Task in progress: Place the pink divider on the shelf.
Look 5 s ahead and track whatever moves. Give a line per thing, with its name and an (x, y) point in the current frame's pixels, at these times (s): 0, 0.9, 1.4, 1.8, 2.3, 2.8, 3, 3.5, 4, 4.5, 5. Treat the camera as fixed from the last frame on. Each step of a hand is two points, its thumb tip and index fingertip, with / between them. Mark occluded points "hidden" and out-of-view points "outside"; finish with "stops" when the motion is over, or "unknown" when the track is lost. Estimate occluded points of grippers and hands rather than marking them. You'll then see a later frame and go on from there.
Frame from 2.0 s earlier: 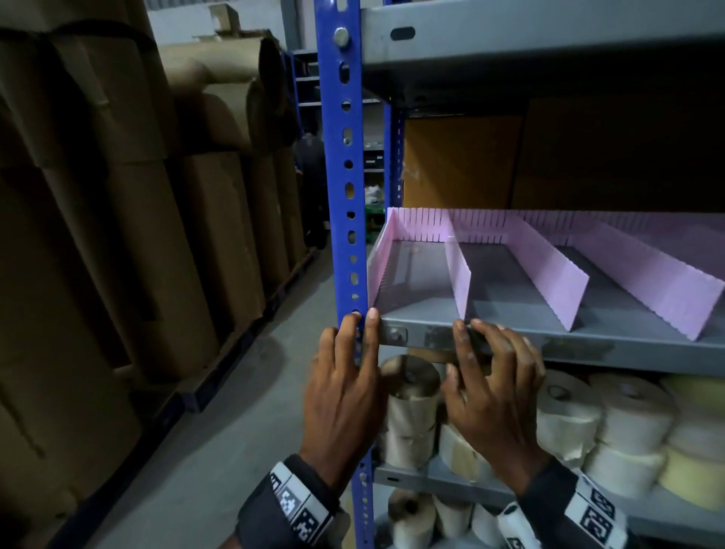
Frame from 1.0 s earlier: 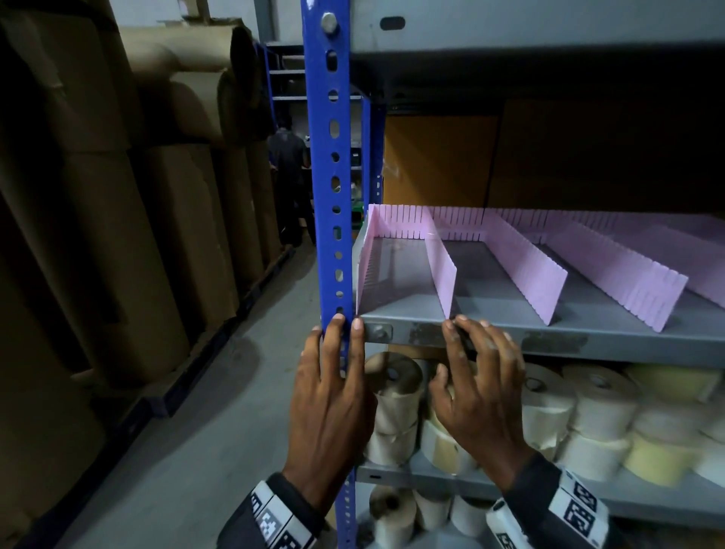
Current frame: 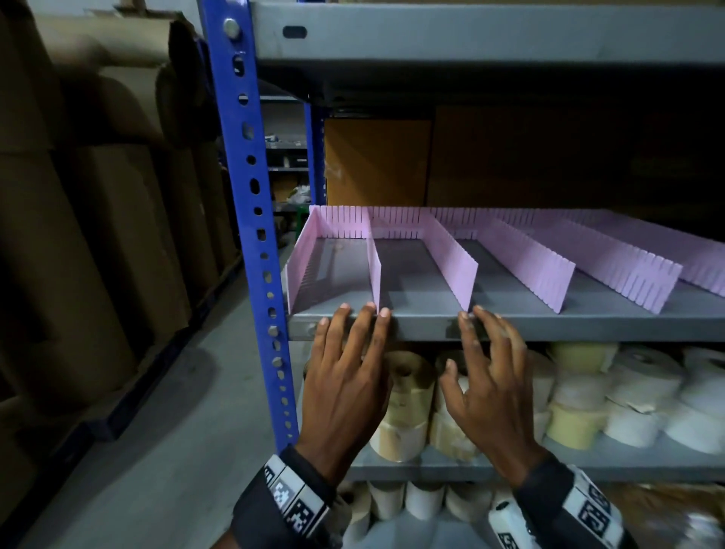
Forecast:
left hand: (381, 365)/(377, 314) (463, 337)/(450, 322) (472, 311)/(464, 322) (474, 313)/(463, 324) (566, 317)/(547, 317) (563, 312)/(548, 316) (558, 313)/(545, 317) (557, 330)/(543, 328) (680, 314)/(658, 319) (666, 313)/(652, 321) (660, 317)/(648, 323)
right hand: (458, 361)/(468, 314) (564, 327)/(572, 304) (566, 307)/(564, 312) (577, 316)/(572, 313) (669, 311)/(666, 312) (670, 311)/(661, 313) (668, 310)/(659, 312) (702, 340)/(708, 319) outside outside outside

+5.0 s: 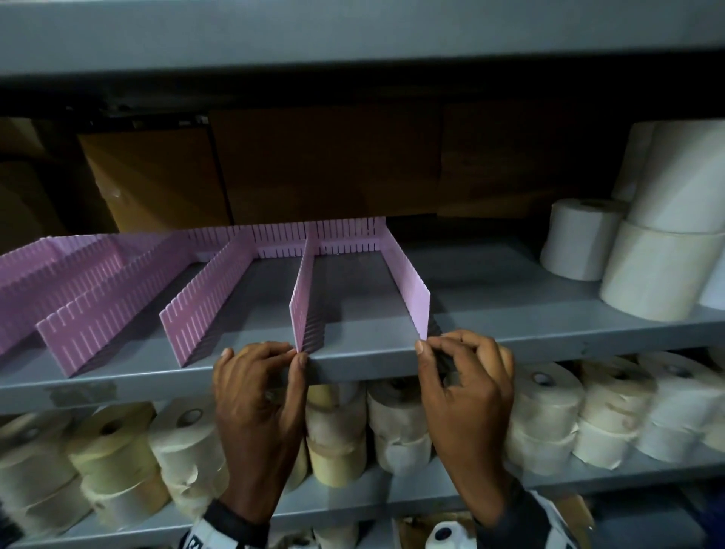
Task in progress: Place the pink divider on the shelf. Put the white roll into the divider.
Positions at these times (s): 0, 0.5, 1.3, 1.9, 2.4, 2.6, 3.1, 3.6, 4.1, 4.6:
white paper roll: (681, 178) (681, 178) (667, 183) (720, 187) outside outside outside outside outside outside
left hand: (296, 360)/(296, 366) (357, 371)/(345, 359) outside/(652, 204) outside outside outside unknown
right hand: (425, 347)/(428, 342) (542, 347)/(547, 337) outside outside outside unknown

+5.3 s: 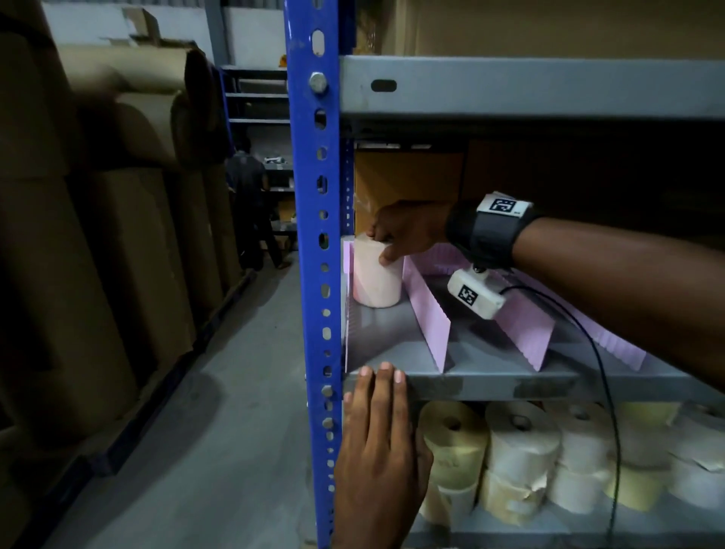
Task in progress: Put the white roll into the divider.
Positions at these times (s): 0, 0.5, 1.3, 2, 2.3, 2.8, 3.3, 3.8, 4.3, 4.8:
white paper roll: (376, 271) (375, 261) (376, 258) stops
left hand: (406, 440)/(391, 386) (401, 439)/(387, 387) (406, 449)/(387, 391) outside/(520, 530) outside outside outside outside outside outside
right hand: (379, 260)/(392, 251) (377, 251)/(387, 241) (379, 232)/(387, 232) (632, 473)/(608, 434) outside outside outside outside outside outside

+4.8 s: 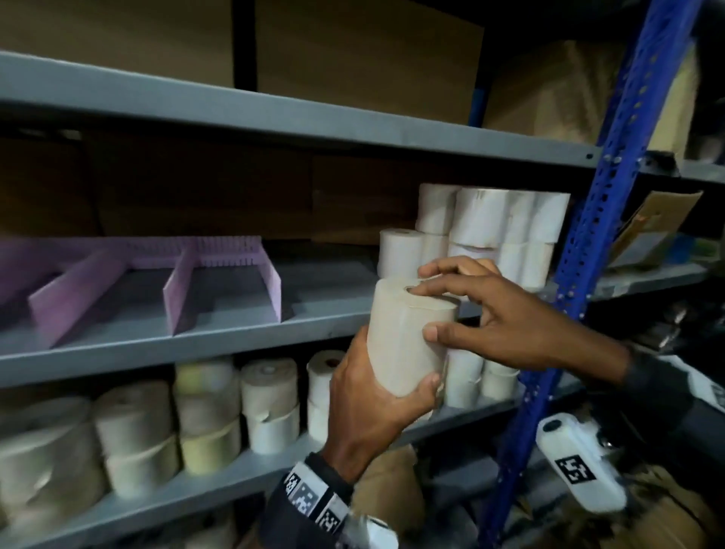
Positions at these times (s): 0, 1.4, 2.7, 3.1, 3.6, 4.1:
cream paper roll: (409, 337) hidden outside outside outside outside

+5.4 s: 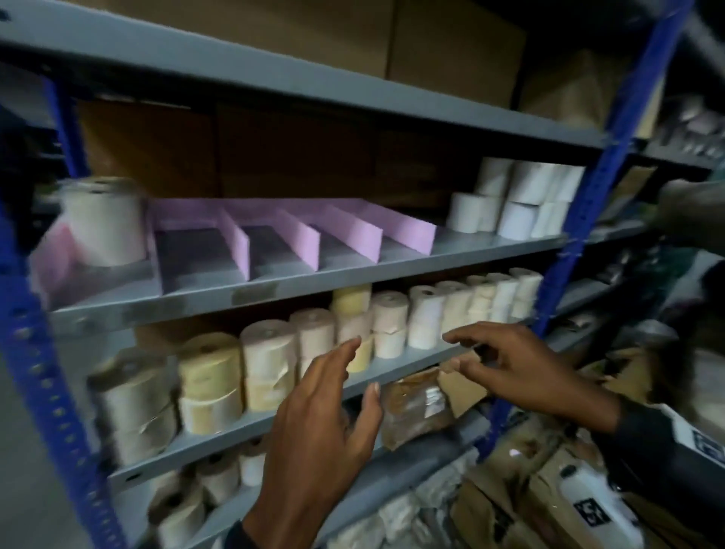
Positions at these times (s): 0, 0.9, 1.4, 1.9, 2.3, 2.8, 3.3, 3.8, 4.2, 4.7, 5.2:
white paper roll: (464, 213) (464, 213) (468, 212) (470, 214) (499, 205) (517, 275) (433, 352) (181, 416) (84, 327) (94, 275) (96, 257)
left hand: (377, 387)/(362, 342) (523, 233)/(498, 223) (481, 225)/(472, 221) (483, 222)/(471, 219) (525, 219)/(495, 198) (544, 292)/(502, 261) (467, 374)/(409, 329) (212, 447)/(138, 381) (189, 438)/(113, 382) (182, 389)/(130, 337) (179, 360)/(127, 314)
right hand: (454, 360)/(441, 337) (537, 230)/(530, 220) (481, 199)/(479, 195) (476, 203)/(469, 194) (516, 196)/(504, 190) (557, 265)/(526, 248) (481, 345)/(438, 324) (194, 406)/(153, 385) (85, 317)/(53, 287) (82, 257)/(73, 242) (87, 239)/(87, 235)

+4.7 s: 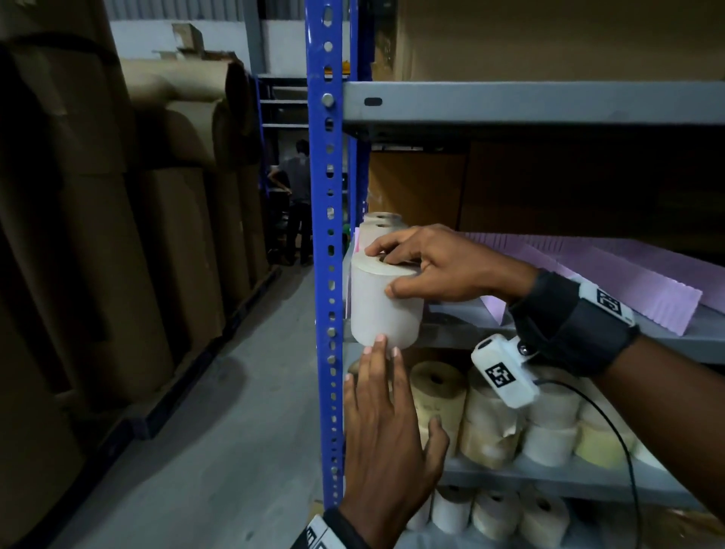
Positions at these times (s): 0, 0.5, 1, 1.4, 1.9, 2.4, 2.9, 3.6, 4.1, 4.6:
white paper roll: (386, 299) (383, 282) (383, 273) (383, 273) (380, 281) hidden hidden hidden hidden hidden
left hand: (434, 424)/(398, 357) (427, 389)/(393, 333) (419, 397)/(389, 338) (421, 382)/(387, 316) (448, 454)/(422, 398) outside outside outside outside outside
right hand: (386, 285)/(378, 270) (384, 267)/(380, 263) (387, 256)/(386, 248) (394, 254)/(392, 248) (546, 445)/(525, 390) outside outside outside outside outside

